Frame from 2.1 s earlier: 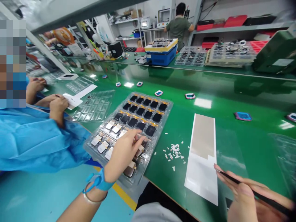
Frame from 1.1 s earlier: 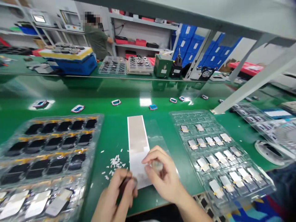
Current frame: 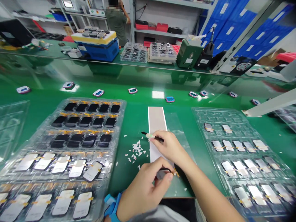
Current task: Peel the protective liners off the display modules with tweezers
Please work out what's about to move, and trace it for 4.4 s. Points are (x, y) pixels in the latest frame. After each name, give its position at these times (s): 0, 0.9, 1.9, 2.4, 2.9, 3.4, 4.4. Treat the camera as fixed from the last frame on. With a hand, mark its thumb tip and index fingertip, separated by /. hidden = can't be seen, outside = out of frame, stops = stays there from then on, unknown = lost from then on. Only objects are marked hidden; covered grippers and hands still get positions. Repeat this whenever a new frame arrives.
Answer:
black tweezers with taped handle: (154, 137) (175, 144) (175, 147) (186, 134) (185, 134) (197, 152) (199, 153)
display module with orange flex cable: (163, 174) (153, 158) (154, 156) (165, 156) (165, 154) (162, 151) (163, 149)
left hand: (170, 174)/(174, 178) (155, 156)/(153, 158) (157, 155)/(154, 156) (164, 158)/(168, 155) (164, 157)/(169, 155) (155, 144)/(156, 147) (159, 145)/(158, 148)
right hand: (151, 139)/(151, 142) (158, 152)/(161, 159) (158, 152)/(159, 157) (173, 135)/(175, 135) (178, 133)/(179, 135) (181, 149)/(184, 150) (183, 149)/(186, 152)

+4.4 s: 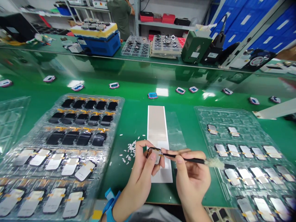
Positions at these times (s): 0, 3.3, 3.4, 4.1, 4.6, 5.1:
black tweezers with taped handle: (197, 161) hidden hidden (162, 206) (155, 186) (152, 182)
display module with orange flex cable: (154, 155) hidden hidden (38, 137) stops
display module with orange flex cable: (56, 138) (56, 138) (55, 138) (140, 166) (142, 160) (137, 157)
left hand: (153, 149)/(153, 150) (42, 135)/(50, 132) (53, 133)/(55, 134) (137, 167)/(143, 160) (145, 156)/(149, 156) (140, 152)/(144, 154)

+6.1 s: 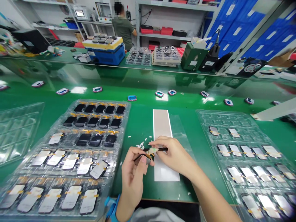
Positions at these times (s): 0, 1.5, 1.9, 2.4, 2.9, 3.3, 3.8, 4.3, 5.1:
black tweezers with taped handle: (156, 150) (180, 151) (179, 150) (195, 139) (185, 137) (185, 137) (202, 157) (202, 158) (197, 155)
white backing sheet with beige stickers: (163, 136) (163, 136) (163, 136) (163, 136) (164, 141) (164, 141) (157, 136) stops
display module with orange flex cable: (144, 158) (154, 158) (153, 159) (163, 164) (167, 163) (166, 161) (162, 153) stops
left hand: (143, 154)/(144, 156) (155, 156)/(155, 158) (156, 157)/(155, 158) (164, 164)/(167, 162) (164, 164)/(170, 157) (164, 163)/(170, 159) (158, 147)/(158, 150) (159, 149)/(161, 152) (160, 148)/(157, 152)
right hand: (160, 150)/(148, 147) (158, 154)/(158, 159) (158, 154)/(158, 160) (187, 137)/(178, 145) (171, 138)/(172, 140) (176, 137)/(178, 139) (184, 154)/(188, 154) (182, 153)/(187, 155) (182, 152)/(185, 153)

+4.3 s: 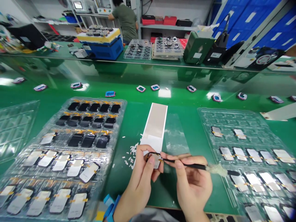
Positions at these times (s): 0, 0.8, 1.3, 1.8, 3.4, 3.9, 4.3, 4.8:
black tweezers with taped handle: (199, 166) (193, 162) (175, 154) (182, 174) hidden (179, 158) (170, 198) (158, 191)
display module with orange flex cable: (154, 160) (152, 160) (154, 163) (127, 186) hidden hidden (61, 136) (61, 136)
display module with orange flex cable: (74, 139) (74, 139) (74, 139) (74, 139) (73, 140) (71, 143) (136, 174) (148, 169)
left hand: (151, 153)/(154, 156) (152, 153)/(150, 156) (152, 159)/(150, 153) (116, 179)/(123, 175) (83, 135)/(77, 136) (75, 130)/(80, 142) (144, 170)/(145, 172) (150, 164)/(155, 163)
right hand: (177, 159)/(182, 162) (177, 158)/(180, 160) (158, 159)/(157, 159) (159, 168)/(156, 162) unknown

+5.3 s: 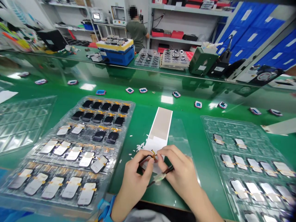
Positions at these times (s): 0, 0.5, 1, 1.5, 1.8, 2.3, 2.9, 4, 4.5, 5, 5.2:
black tweezers with taped handle: (162, 176) (162, 154) (172, 155) (172, 160) (172, 159) (170, 158) (172, 155) (179, 158) (178, 160) (177, 159) (176, 158)
display module with orange flex cable: (148, 161) (139, 164) (145, 163) (147, 162) (147, 161) (147, 161) (148, 160) (147, 166) (148, 168) (148, 166) (150, 165)
left hand: (153, 159)/(155, 161) (141, 159)/(141, 161) (148, 159)/(147, 160) (147, 159)/(148, 161) (147, 158)/(148, 161) (149, 159)/(149, 159) (151, 158)/(149, 158) (153, 164)/(153, 164) (154, 165)/(154, 166) (154, 165)/(154, 165) (151, 163)/(153, 164)
right hand: (161, 154)/(157, 157) (157, 152)/(151, 150) (149, 159)/(152, 165) (151, 158)/(152, 163) (151, 158)/(151, 163) (151, 157)/(154, 162) (152, 154)/(154, 161) (157, 163)/(154, 166) (155, 166)/(156, 170) (154, 164)/(157, 168) (154, 164)/(158, 167)

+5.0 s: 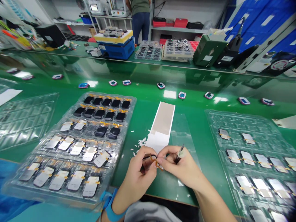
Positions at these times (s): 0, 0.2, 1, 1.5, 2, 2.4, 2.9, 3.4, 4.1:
black tweezers with taped handle: (179, 154) (179, 153) (179, 153) (178, 131) (172, 132) (183, 132) (197, 156) stops
display module with orange flex cable: (149, 162) (150, 161) (152, 161) (154, 157) (159, 158) (157, 152) stops
left hand: (155, 161)/(156, 160) (153, 159)/(155, 159) (157, 159)/(155, 159) (156, 158)/(159, 153) (158, 159)/(162, 157) (158, 154)/(162, 150) (152, 145)/(156, 147) stops
right hand: (156, 159)/(158, 163) (155, 159)/(160, 163) (155, 158)/(161, 162) (168, 127)/(167, 132) (158, 132)/(160, 134) (173, 131)/(176, 132) (180, 152)/(183, 153) stops

